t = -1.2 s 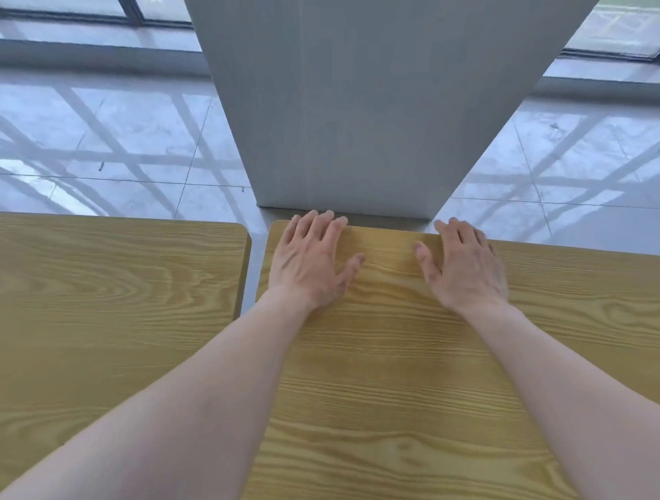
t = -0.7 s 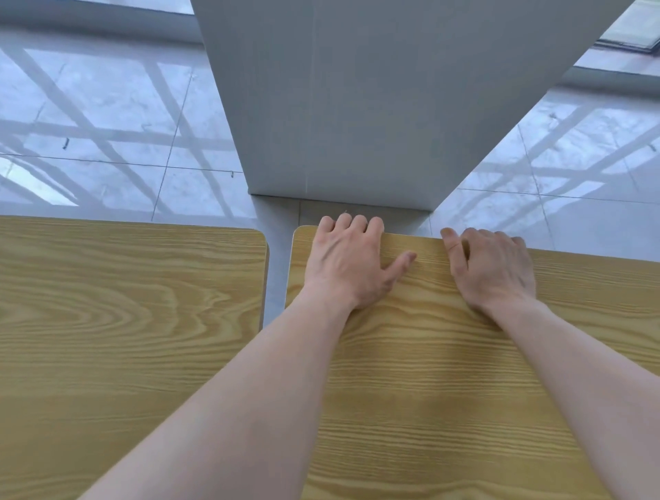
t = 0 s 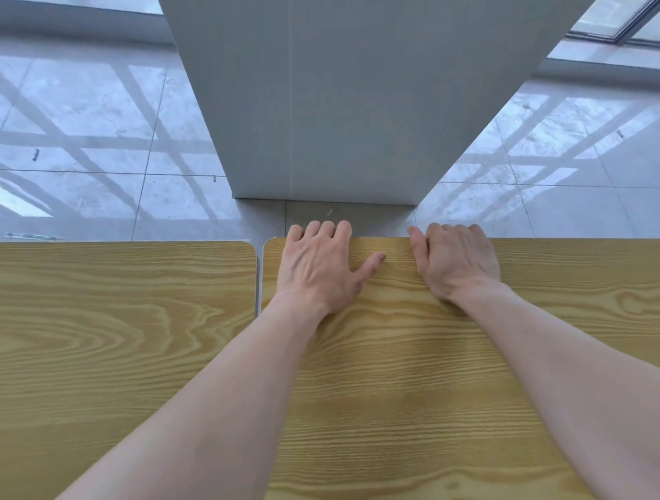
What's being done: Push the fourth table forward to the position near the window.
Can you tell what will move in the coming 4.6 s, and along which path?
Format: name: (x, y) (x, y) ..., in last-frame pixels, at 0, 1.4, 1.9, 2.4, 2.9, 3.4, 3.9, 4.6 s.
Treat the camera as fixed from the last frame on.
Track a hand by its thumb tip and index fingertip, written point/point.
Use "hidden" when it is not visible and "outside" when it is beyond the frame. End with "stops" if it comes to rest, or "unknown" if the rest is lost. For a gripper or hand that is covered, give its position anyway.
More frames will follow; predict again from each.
wood-grain table: (464, 392) (514, 453) (514, 453) (484, 395) (493, 387) (467, 366) (467, 366) (457, 379)
left hand: (380, 251)/(343, 246) (348, 414)/(316, 348) outside outside outside (318, 477)/(291, 395) (320, 245)/(302, 207) (320, 250)/(296, 254)
right hand: (416, 226)/(436, 254) (418, 381)/(434, 331) outside outside outside (404, 460)/(416, 370) (350, 240)/(369, 216) (348, 246)/(370, 242)

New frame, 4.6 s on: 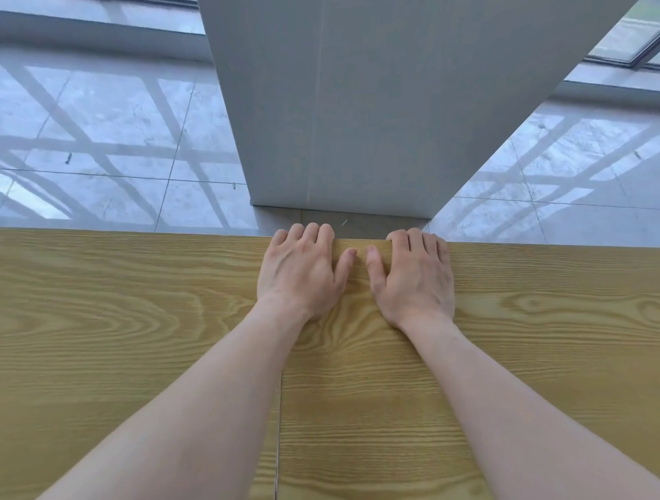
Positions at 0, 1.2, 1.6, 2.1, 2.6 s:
wood-grain table: (474, 392) (513, 426) (513, 426) (527, 408) (530, 412)
left hand: (349, 249)/(324, 253) (368, 341)/(345, 301) outside outside outside
right hand: (376, 247)/(395, 245) (419, 355)/(435, 318) outside outside outside

